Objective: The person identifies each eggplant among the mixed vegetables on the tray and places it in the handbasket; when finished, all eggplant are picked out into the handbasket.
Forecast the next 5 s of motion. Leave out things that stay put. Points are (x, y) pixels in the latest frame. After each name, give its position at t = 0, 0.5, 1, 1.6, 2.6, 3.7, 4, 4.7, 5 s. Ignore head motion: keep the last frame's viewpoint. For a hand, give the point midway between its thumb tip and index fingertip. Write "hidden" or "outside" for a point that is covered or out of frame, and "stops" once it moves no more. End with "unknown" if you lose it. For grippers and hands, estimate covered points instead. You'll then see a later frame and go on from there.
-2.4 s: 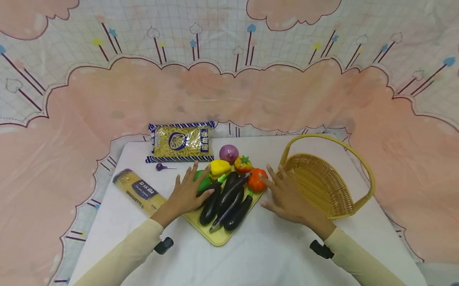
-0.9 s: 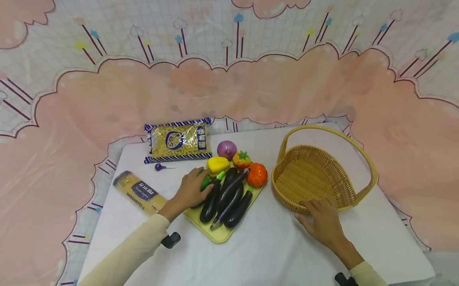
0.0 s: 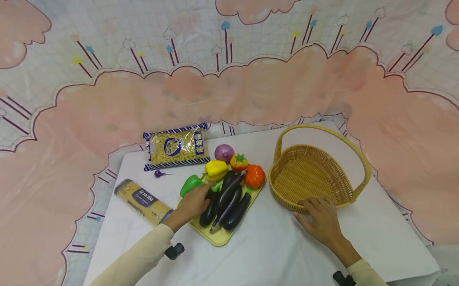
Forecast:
dark eggplant with green stem: (209, 195) (210, 195) (248, 179) (282, 167) (289, 173) stops
long eggplant with purple stem: (230, 188) (230, 188) (230, 188) (230, 188) (230, 188) (230, 187) (229, 185) (244, 175) (258, 169)
left hand: (208, 191) (212, 179) (235, 156) (265, 156) (267, 163) (222, 191) (221, 190) (233, 181) (247, 174)

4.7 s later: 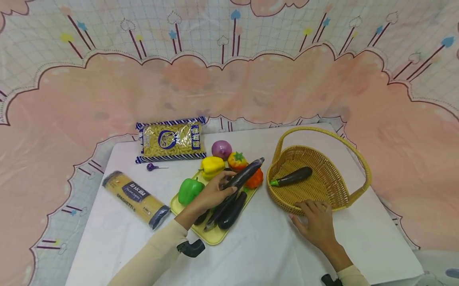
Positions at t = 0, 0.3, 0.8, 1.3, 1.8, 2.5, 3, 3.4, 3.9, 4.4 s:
long eggplant with purple stem: (244, 175) (259, 170) (282, 167) (294, 170) (300, 190) (300, 195) stops
dark eggplant with green stem: (232, 210) (232, 210) (232, 210) (232, 210) (232, 210) (232, 210) (232, 210) (232, 210) (237, 206) (241, 201)
left hand: (232, 181) (247, 174) (271, 169) (283, 170) (286, 178) (270, 182) (235, 201) (235, 213) (231, 212) (234, 205)

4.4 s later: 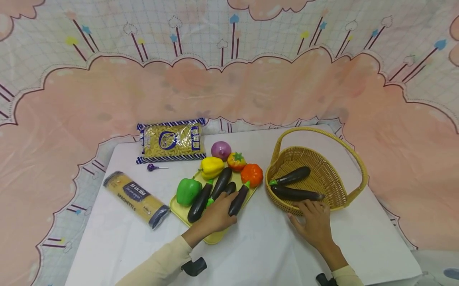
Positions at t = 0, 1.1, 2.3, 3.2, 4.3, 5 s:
dark eggplant with green stem: (240, 199) (286, 174) (291, 173) (283, 170) stops
left hand: (233, 205) (276, 179) (285, 180) (230, 193) (220, 203) (219, 202)

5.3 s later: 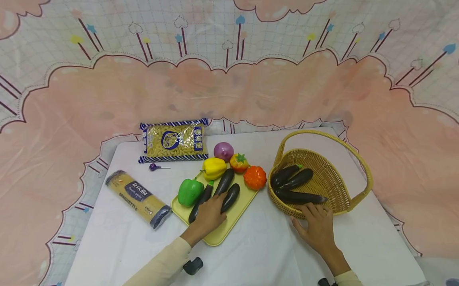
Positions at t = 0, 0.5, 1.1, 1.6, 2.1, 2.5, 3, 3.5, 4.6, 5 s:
long eggplant with purple stem: (229, 199) (233, 188) (248, 174) (262, 172) (281, 173) (293, 174) (305, 181) (304, 186) (298, 187) (298, 187)
left hand: (221, 203) (226, 191) (241, 179) (256, 177) (271, 176) (281, 178) (294, 184) (297, 188) (265, 187) (244, 190)

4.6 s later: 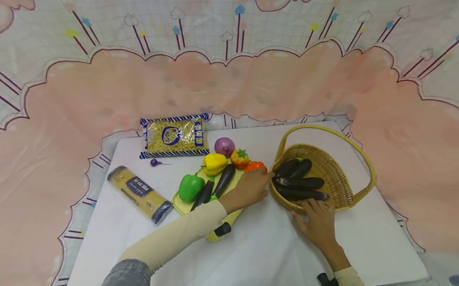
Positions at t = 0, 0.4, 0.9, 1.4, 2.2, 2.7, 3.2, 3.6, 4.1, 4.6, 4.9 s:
dark eggplant with green stem: (224, 181) (224, 181) (224, 181) (224, 178) (225, 176) (225, 175) (237, 170) (259, 166) (282, 169) (294, 171) (301, 176)
left hand: (266, 183) (245, 186) (228, 186) (221, 183) (222, 176) (222, 175) (233, 170) (254, 168) (274, 169) (289, 174) (294, 176)

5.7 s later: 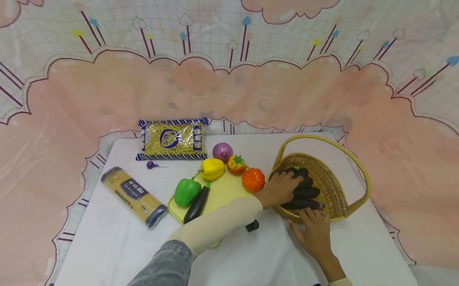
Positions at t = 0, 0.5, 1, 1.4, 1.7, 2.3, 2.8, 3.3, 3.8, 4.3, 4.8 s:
dark eggplant with green stem: (197, 204) (197, 204) (197, 204) (199, 197) (200, 196) (202, 197) (208, 193) (232, 182) (260, 174) (264, 176) (285, 177)
left hand: (294, 187) (262, 190) (217, 204) (205, 208) (201, 207) (201, 207) (205, 204) (228, 192) (255, 184) (260, 185) (277, 187)

